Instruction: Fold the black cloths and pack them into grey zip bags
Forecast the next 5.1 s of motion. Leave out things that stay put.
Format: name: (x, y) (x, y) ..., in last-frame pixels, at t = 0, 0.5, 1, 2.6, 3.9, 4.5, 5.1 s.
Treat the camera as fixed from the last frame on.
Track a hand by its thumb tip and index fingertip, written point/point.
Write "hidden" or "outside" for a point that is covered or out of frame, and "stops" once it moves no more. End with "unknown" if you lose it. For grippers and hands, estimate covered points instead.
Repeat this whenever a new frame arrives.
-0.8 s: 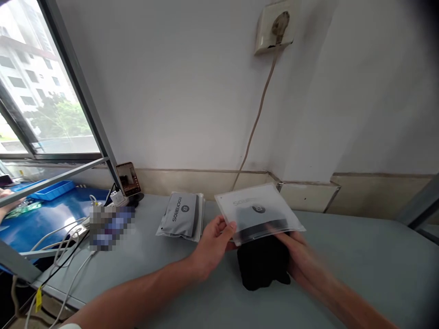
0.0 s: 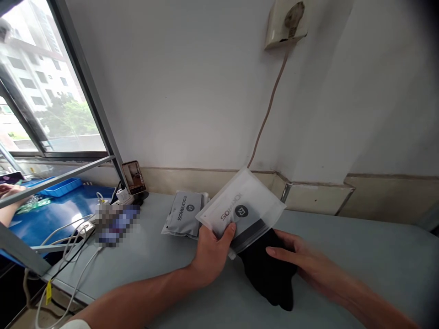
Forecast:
black cloth: (268, 265) (281, 237) (265, 237) (285, 225) (286, 248) (282, 242) (277, 253)
grey ROCKBROS zip bag: (240, 212) (236, 216) (230, 208) (255, 252) (252, 258) (252, 255) (260, 263)
left hand: (236, 221)/(230, 213) (238, 229)/(232, 220) (231, 218)/(224, 204) (251, 236)/(253, 236) (242, 230)/(249, 245) (245, 233)/(249, 239) (255, 239)/(257, 241)
right hand: (265, 247)/(253, 236) (283, 225)/(273, 215) (270, 227)/(260, 237) (276, 222)/(274, 218) (266, 249)/(262, 237) (265, 235)/(259, 232) (261, 244)/(254, 236)

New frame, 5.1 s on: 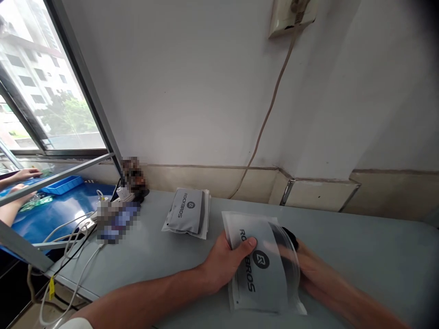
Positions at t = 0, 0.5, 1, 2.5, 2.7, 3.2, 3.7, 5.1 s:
black cloth: (280, 250) (281, 260) (273, 257) hidden hidden hidden hidden hidden
grey ROCKBROS zip bag: (261, 261) (270, 269) (264, 263) (261, 262) (268, 269) (242, 236) (269, 258) (279, 271)
left hand: (257, 237)/(259, 238) (267, 252)/(269, 249) (261, 243)/(260, 244) (256, 239)/(258, 241) (262, 246)/(263, 251) (238, 220)/(236, 215) (248, 228)/(249, 229) (244, 235)/(240, 256)
right hand: (263, 242)/(256, 233) (270, 251)/(259, 243) (261, 241)/(255, 237) (265, 231)/(271, 240) (266, 234)/(268, 243) (265, 230)/(264, 230) (282, 216)/(283, 223) (273, 230)/(274, 232)

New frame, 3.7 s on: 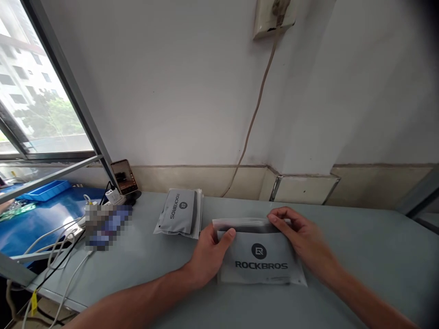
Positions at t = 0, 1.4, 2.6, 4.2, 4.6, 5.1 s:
grey ROCKBROS zip bag: (258, 254) (268, 266) (274, 268) (274, 269) (272, 262) (281, 282)
left hand: (237, 226)/(239, 227) (234, 233)/(231, 255) (233, 230)/(230, 246) (231, 229)/(225, 243) (226, 227)/(222, 238) (249, 250)/(245, 249)
right hand: (269, 212)/(271, 219) (262, 227)/(263, 228) (265, 226)/(272, 237) (269, 225)/(285, 238) (276, 215)/(286, 229) (258, 224)/(267, 236)

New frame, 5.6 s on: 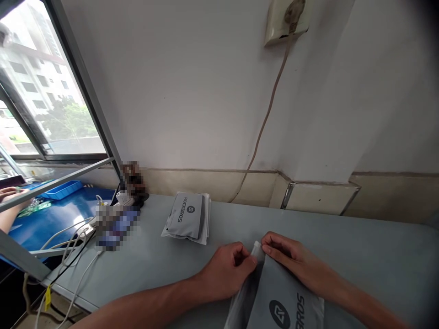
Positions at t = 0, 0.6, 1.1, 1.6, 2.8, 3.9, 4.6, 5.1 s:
grey ROCKBROS zip bag: (281, 300) (284, 302) (312, 272) (287, 236) (262, 243) (190, 207) (256, 262) (263, 263)
stack of packed grey zip bags: (187, 218) (187, 218) (187, 218) (187, 218) (187, 218) (187, 218) (250, 235) (259, 240)
left hand: (257, 257)/(249, 267) (260, 257)/(252, 266) (262, 258)/(251, 266) (258, 253)/(253, 252) (250, 244)/(226, 219) (188, 202)/(179, 203) (246, 259)/(207, 198) (258, 270)/(233, 207)
right hand: (260, 248)/(270, 260) (258, 252)/(272, 267) (302, 215)/(308, 230) (308, 209)/(309, 224) (277, 247)/(259, 233) (265, 238)/(261, 245) (266, 245)/(275, 208) (262, 257)/(253, 225)

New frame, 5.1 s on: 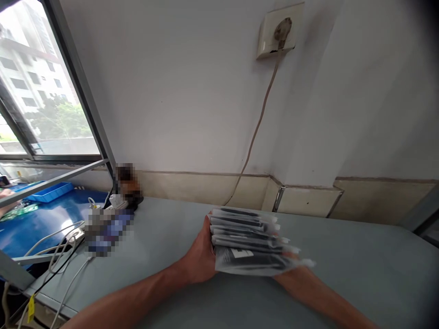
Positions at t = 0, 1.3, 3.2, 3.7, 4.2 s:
grey ROCKBROS zip bag: (255, 264) (243, 258) (249, 268) (250, 269) (251, 271)
stack of packed grey zip bags: (251, 241) (244, 234) (249, 241) (251, 246) (249, 242)
right hand: (255, 258)/(246, 227) (247, 270)/(239, 237) (258, 249)/(247, 236) (251, 264)/(246, 254) (252, 253)/(254, 238)

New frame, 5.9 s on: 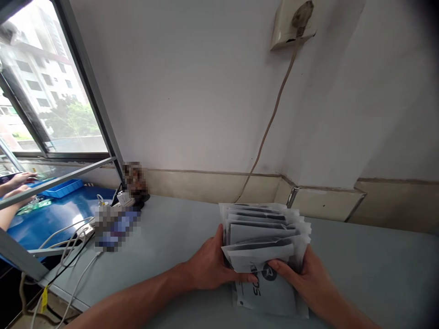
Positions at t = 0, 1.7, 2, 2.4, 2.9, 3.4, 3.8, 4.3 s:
grey ROCKBROS zip bag: (266, 276) (259, 267) (256, 249) (247, 241) (250, 243) (247, 246) stops
stack of packed grey zip bags: (264, 245) (255, 236) (254, 240) (250, 254) (252, 256) stops
right hand: (268, 249)/(269, 231) (258, 272)/(249, 250) (260, 273)/(247, 237) (259, 244)/(249, 241) (264, 238)/(262, 218) (257, 246)/(250, 221) (257, 246)/(249, 222) (257, 250)/(250, 224)

